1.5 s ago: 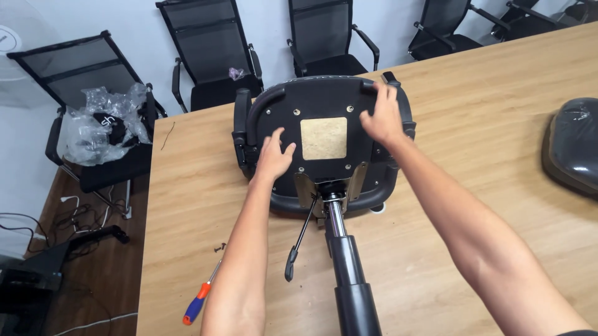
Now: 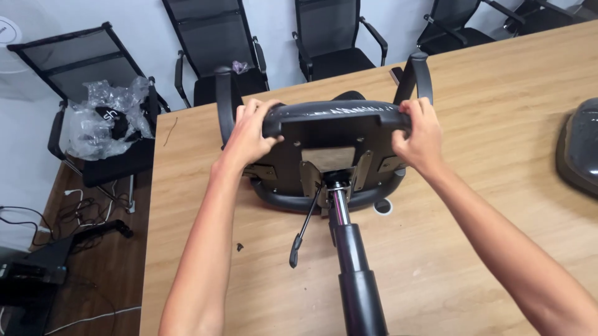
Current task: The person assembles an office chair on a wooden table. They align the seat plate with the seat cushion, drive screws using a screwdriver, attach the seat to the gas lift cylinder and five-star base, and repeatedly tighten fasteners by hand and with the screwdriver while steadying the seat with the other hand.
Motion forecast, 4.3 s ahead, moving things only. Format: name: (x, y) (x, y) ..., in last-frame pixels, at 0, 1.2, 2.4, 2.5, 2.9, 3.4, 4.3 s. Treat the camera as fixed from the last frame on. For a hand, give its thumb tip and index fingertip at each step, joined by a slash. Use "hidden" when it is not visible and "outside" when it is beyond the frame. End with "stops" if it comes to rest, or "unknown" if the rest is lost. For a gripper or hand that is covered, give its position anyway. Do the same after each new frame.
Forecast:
black chair seat with armrests: (327, 149) (325, 134) stops
small black screw: hidden hidden (242, 243) (242, 243) hidden hidden (265, 198)
left hand: (279, 141)/(277, 103) (278, 117)/(263, 83) (232, 243)/(234, 232) (241, 243)/(242, 233) (252, 244)/(252, 239) (248, 242)/(248, 234) (240, 224)/(241, 217)
right hand: (403, 130)/(402, 109) (379, 96)/(374, 68) (253, 242)/(241, 237) (252, 247)/(242, 243) (255, 244)/(247, 240) (255, 239)/(248, 234) (256, 207)/(261, 199)

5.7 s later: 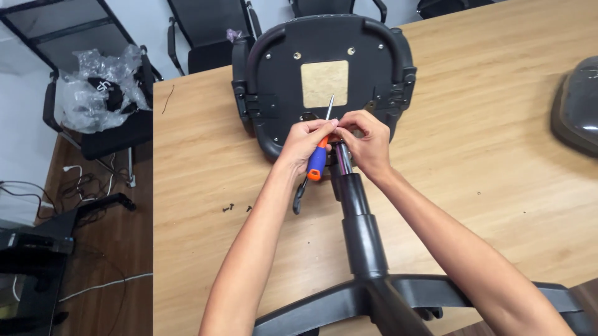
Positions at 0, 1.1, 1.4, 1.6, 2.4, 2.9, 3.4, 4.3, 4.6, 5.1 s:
orange and blue screwdriver: (322, 143) (390, 144) (387, 150) (385, 152) (383, 155) (384, 158) (378, 163) (350, 161) (362, 170) (365, 171)
small black screw: (336, 126) (350, 105) (346, 107) (343, 109) (350, 107) (356, 106) (355, 107) (336, 118) (328, 113) (332, 117)
left hand: (335, 121)/(339, 127) (347, 105)/(356, 107) (340, 104)/(350, 104) (338, 105)/(349, 105) (349, 101)/(360, 105) (361, 108)/(372, 114) (359, 109)/(370, 115) (338, 117)/(348, 117) (331, 114)/(344, 115) (329, 114)/(342, 117)
right hand: (336, 128)/(339, 124) (384, 154)/(385, 145) (381, 159)/(381, 151) (379, 161)/(381, 150) (377, 147)/(368, 153) (374, 145)/(367, 144) (366, 127)/(353, 120) (354, 123)/(339, 131) (345, 127)/(330, 143) (346, 129)/(332, 136)

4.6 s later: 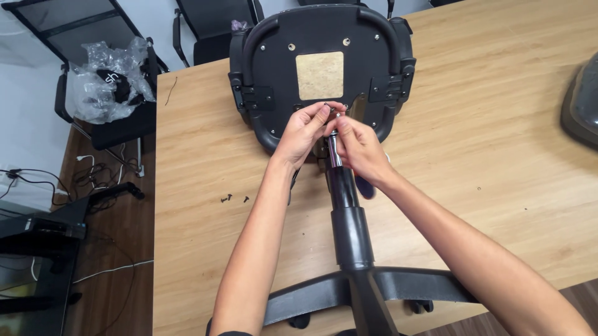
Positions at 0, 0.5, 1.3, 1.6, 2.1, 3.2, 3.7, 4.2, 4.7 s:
black chair seat with armrests: (320, 79) (320, 79) (320, 79) (320, 79) (320, 79) (320, 79) (319, 76) (321, 80) (319, 96)
orange and blue screwdriver: (355, 165) (358, 165) (362, 164) (365, 165) (369, 166) (369, 167) (379, 175) stops
small black screw: (327, 105) (331, 110) (333, 110) (334, 112) (337, 114) (354, 112) (362, 119) (367, 121) (371, 122)
left hand: (328, 106)/(342, 107) (326, 106)/(340, 110) (327, 106)/(341, 110) (328, 106)/(342, 110) (332, 109)/(345, 112) (352, 110)/(360, 118) (319, 47)/outside (333, 48)/(314, 6) (336, 72)/(321, 30)
right hand: (342, 120)/(327, 136) (343, 122)/(330, 130) (345, 125)/(327, 118) (347, 124)/(328, 119) (349, 125)/(331, 122) (361, 127)/(355, 107) (370, 134)/(362, 114) (375, 136)/(367, 117) (377, 135)/(372, 118)

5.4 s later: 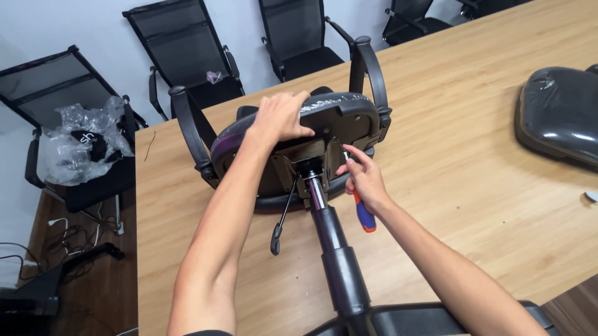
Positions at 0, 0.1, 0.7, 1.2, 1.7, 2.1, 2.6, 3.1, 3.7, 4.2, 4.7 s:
black chair seat with armrests: (294, 145) (294, 147) (301, 128) (302, 128) (304, 130) (302, 133) (304, 136) (295, 114) (299, 137) (300, 144) (301, 143)
orange and blue screwdriver: (358, 195) (358, 198) (359, 190) (375, 190) (380, 184) (379, 187) (361, 182) (363, 181) (360, 181) (351, 181) (361, 184)
small black screw: (345, 150) (345, 155) (343, 152) (344, 166) (346, 162) (349, 161) (348, 141) (347, 140) (345, 141) (339, 141) (350, 147)
left hand: (310, 136)/(305, 96) (308, 135)/(302, 96) (308, 114)/(303, 71) (310, 116)/(308, 72) (307, 121)/(305, 80) (306, 125)/(305, 84) (309, 129)/(309, 89) (296, 99)/(293, 50) (309, 130)/(307, 90) (314, 137)/(311, 101) (311, 134)/(307, 97)
right hand: (349, 161)/(344, 147) (350, 165)/(345, 151) (346, 166)/(341, 151) (346, 179)/(339, 168) (343, 177)/(336, 165) (346, 174)/(339, 162) (337, 156)/(331, 140) (338, 156)/(333, 140) (339, 156)/(334, 141) (340, 155)/(335, 140) (350, 159)/(345, 145)

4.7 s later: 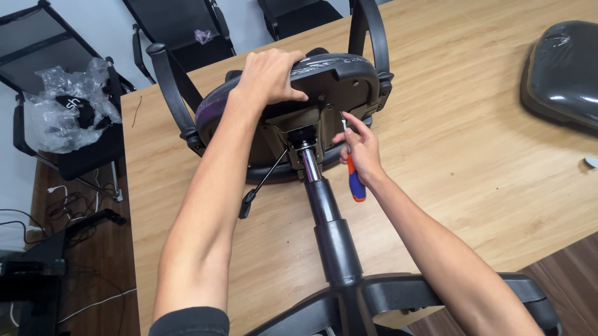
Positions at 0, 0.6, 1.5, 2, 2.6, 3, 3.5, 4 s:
black chair seat with armrests: (292, 112) (289, 113) (288, 107) (286, 111) (279, 112) (274, 115) (261, 88) (300, 41)
orange and blue screwdriver: (352, 165) (393, 194) (377, 191) (356, 224) stops
small black screw: (343, 117) (348, 188) hidden hidden (340, 225) (340, 225) hidden hidden
left hand: (304, 101)/(299, 59) (301, 90)/(289, 50) (309, 93)/(297, 52) (307, 96)/(294, 56) (298, 102)/(283, 62) (282, 107)/(270, 62) (252, 91)/(230, 41) (250, 73)/(217, 26)
right hand: (347, 130)/(342, 113) (360, 189)/(347, 186) (373, 181)/(371, 186) (357, 203)/(358, 203) (384, 75)/(384, 84) (361, 75)/(356, 84) (342, 17)/(345, 17) unknown

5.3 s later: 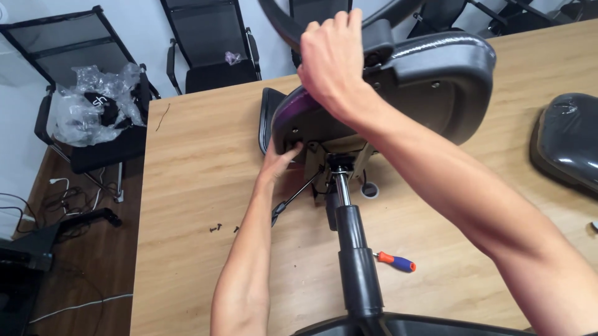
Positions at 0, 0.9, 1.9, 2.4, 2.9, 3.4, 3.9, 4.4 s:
black chair seat with armrests: (383, 101) (331, 123) (296, 129) (336, 126) (334, 132) (331, 130) (318, 132) (317, 128)
left hand: (302, 144)/(288, 123) (269, 154)/(256, 126) (245, 171)/(235, 163) (282, 169)/(274, 159) (278, 170)/(263, 170) (306, 113)/(301, 67) (297, 109)/(292, 73) (294, 110)/(288, 72)
right hand: (308, 62)/(320, 41) (250, 119)/(252, 100) (335, 139)/(311, 89) (353, 122)/(327, 73) (345, 118)/(325, 77) (331, 104)/(314, 68) (381, 182)/(381, 184) (356, 266)/(351, 262)

